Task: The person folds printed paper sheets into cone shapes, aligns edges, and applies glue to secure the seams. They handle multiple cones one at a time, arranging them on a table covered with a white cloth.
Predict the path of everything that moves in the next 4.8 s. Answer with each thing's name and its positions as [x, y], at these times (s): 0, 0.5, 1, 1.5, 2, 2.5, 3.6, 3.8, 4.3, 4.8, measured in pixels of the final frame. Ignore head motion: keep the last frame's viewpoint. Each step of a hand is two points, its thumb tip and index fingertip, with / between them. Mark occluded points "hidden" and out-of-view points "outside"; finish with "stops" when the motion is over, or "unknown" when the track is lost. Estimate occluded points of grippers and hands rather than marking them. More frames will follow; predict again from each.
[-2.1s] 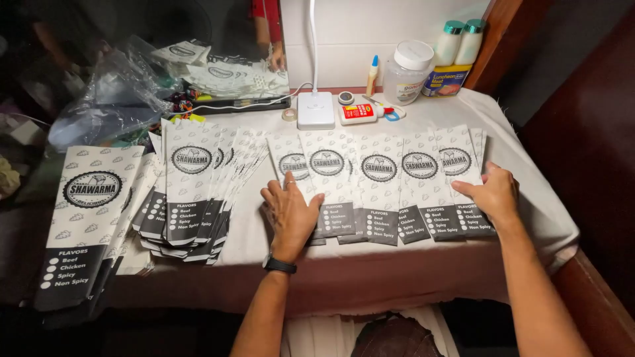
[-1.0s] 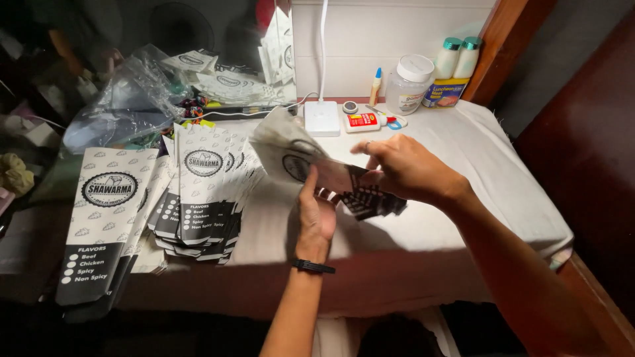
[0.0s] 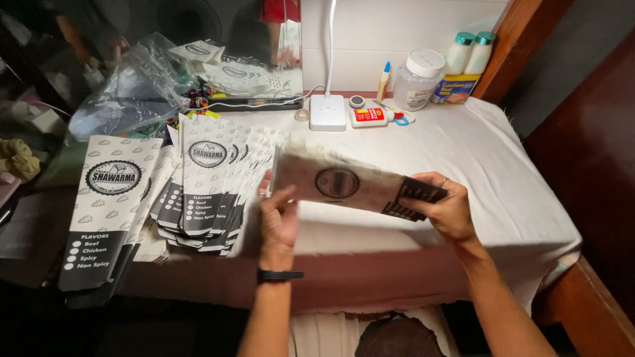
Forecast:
stack of shawarma paper cones: [355, 186] [368, 194] [352, 200] [348, 203] stops
left hand: [295, 186]/[273, 169] [321, 204]/[300, 178] [325, 209]/[301, 181] [326, 212]/[300, 182] [316, 210]/[292, 181] [318, 210]/[289, 181] [321, 212]/[295, 186] stops
right hand: [397, 205]/[408, 182] [424, 187]/[433, 171] [396, 224]/[425, 174] [429, 215]/[428, 205] [428, 214]/[429, 208] [428, 209]/[428, 207] [426, 210]/[424, 205] [427, 210]/[427, 204] [428, 209]/[425, 204] [427, 203]/[425, 198]

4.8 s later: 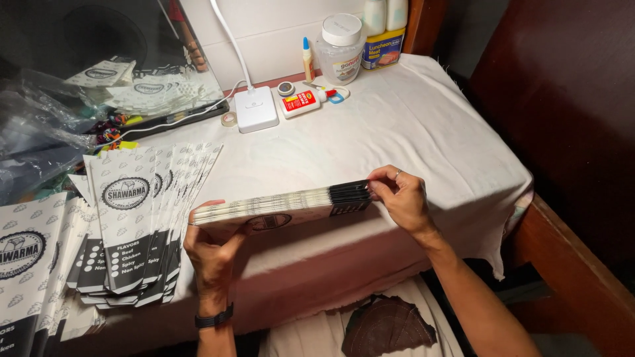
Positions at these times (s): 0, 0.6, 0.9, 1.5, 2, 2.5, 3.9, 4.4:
stack of shawarma paper cones: [283, 209] [281, 209] [287, 211] [287, 214] [289, 217] [316, 342] hidden hidden
left hand: [257, 228]/[223, 205] [261, 228]/[227, 207] [252, 228]/[224, 207] [253, 233]/[233, 211] [255, 237]/[235, 215] outside/[292, 288] outside [304, 349]/[307, 338]
right hand: [372, 183]/[367, 178] [374, 204]/[363, 171] [362, 206]/[356, 188] [363, 204]/[360, 190] [365, 206]/[355, 191] [397, 315]/[393, 289] outside [316, 337]/[326, 344]

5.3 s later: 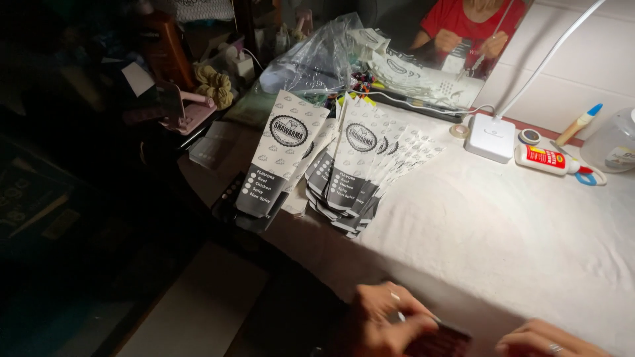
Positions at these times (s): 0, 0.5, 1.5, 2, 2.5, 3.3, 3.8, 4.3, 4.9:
stack of shawarma paper cones: [439, 344] [419, 321] [263, 80] [245, 113] [244, 113] [244, 113] [244, 113] [244, 113] hidden
black and white shawarma paper cone: [354, 157] [354, 157] [354, 157] [356, 158] [397, 177] [499, 230] [515, 231] [506, 232] [508, 231]
black and white shawarma paper cone: hidden hidden hidden hidden [362, 152] [433, 200] [439, 200] stops
left hand: [432, 322]/[433, 322] [418, 296]/[413, 297] [229, 113]/[217, 112] [233, 136]/[228, 128] [264, 133]/[262, 115] [421, 252]/[441, 232] [493, 301]/[501, 288] [491, 291]/[493, 291] [468, 276]/[488, 278]
right hand: [506, 356]/outside [496, 342]/[489, 330] [421, 201]/[418, 185] [325, 218]/[315, 187] [369, 240]/[355, 209] [504, 292]/[496, 259] [517, 317]/[521, 301] [512, 301]/[517, 305] [499, 293]/[499, 271]

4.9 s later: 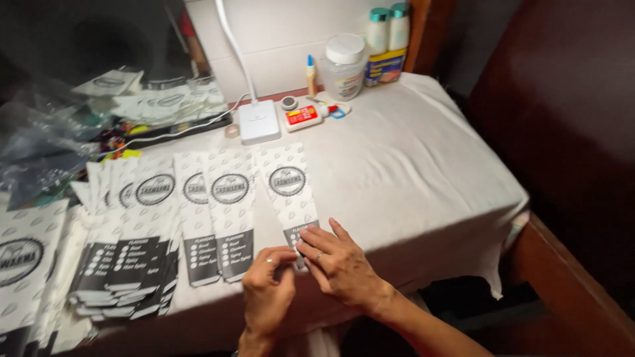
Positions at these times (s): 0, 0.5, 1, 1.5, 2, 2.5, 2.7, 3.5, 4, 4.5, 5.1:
black and white shawarma paper cone: [294, 202] [457, 162] [466, 156] stops
black and white shawarma paper cone: [233, 212] [275, 206] [338, 198] [334, 193] [333, 192] [367, 181] [413, 167] [439, 162] stops
black and white shawarma paper cone: hidden [234, 208] [234, 208] [234, 208] [234, 208] [234, 208] [234, 208] [234, 208] [234, 208] [317, 200] [313, 198]
left hand: [282, 265]/[292, 257] [293, 269]/[294, 224] [348, 248]/[347, 242] [354, 257]/[351, 248] [344, 249]/[347, 244] [382, 239]/[391, 219] [427, 225]/[436, 207] [465, 202]/[463, 197] [362, 224]/[358, 202] [351, 276]/[331, 231] [333, 262]/[327, 252]
right hand: [310, 260]/[297, 244] [483, 207]/[465, 193] [408, 242]/[403, 237] [364, 254]/[363, 246] [364, 245]/[365, 244] [478, 202]/[476, 192] [481, 204]/[480, 192] [496, 198]/[491, 188] [503, 200]/[501, 190] [350, 257]/[336, 239] [339, 266]/[337, 249]

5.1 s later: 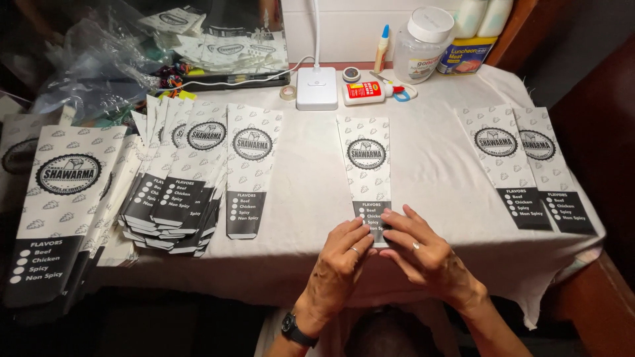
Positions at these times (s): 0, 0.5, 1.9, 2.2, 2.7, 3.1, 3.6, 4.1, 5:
black and white shawarma paper cone: [369, 178] [369, 178] [471, 166] stops
black and white shawarma paper cone: [249, 169] [249, 169] [249, 169] [249, 169] [353, 173] [365, 172] [370, 176] [368, 175] [431, 168]
left hand: [375, 248]/[372, 237] [369, 238]/[371, 235] [508, 226]/[511, 204] [411, 210]/[411, 186] [404, 240]/[365, 200] [360, 249]/[361, 226] [370, 240]/[370, 238] [365, 237]/[378, 220] [452, 227]/[460, 206]
right hand: [383, 254]/[385, 237] [386, 240]/[391, 240] [526, 225]/[528, 209] [526, 231]/[525, 217] [432, 236]/[429, 217] [369, 250]/[370, 231] [386, 242]/[387, 241] [422, 229]/[416, 218] [484, 227]/[485, 210]

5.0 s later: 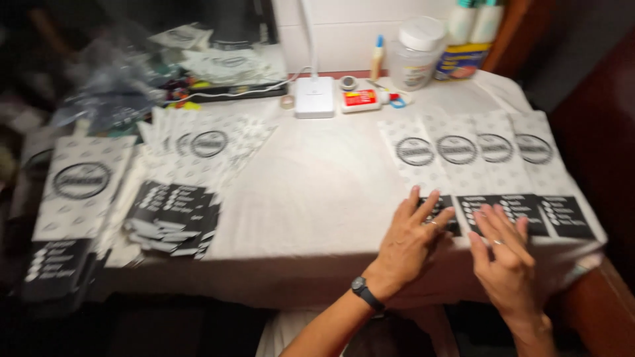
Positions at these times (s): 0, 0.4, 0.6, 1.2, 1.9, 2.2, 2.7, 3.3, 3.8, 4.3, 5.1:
black and white shawarma paper cone: [200, 165] [200, 165] [247, 173] [347, 176] [368, 179] [367, 178] [368, 181] [375, 182] [397, 178] stops
black and white shawarma paper cone: hidden hidden hidden [263, 181] [338, 180] [329, 178] [329, 178] [329, 178] [329, 178] [329, 178] [362, 184]
left hand: [442, 234]/[449, 213] [237, 189]/[188, 171] [306, 224]/[263, 199] [295, 238]/[303, 213] [340, 253]/[334, 231] [368, 250]/[367, 227] [376, 245]/[374, 241] [366, 244]/[380, 228] [393, 239]/[406, 224] [393, 240]/[402, 218] [350, 253]/[351, 234]
right hand: [474, 233]/[474, 216] [483, 237]/[486, 224] [429, 237]/[428, 220] [360, 258]/[355, 229] [380, 258]/[379, 237] [384, 251]/[383, 234] [388, 247]/[389, 245] [427, 231]/[420, 224] [433, 234]/[433, 221] [440, 236]/[437, 222] [355, 257]/[358, 240]

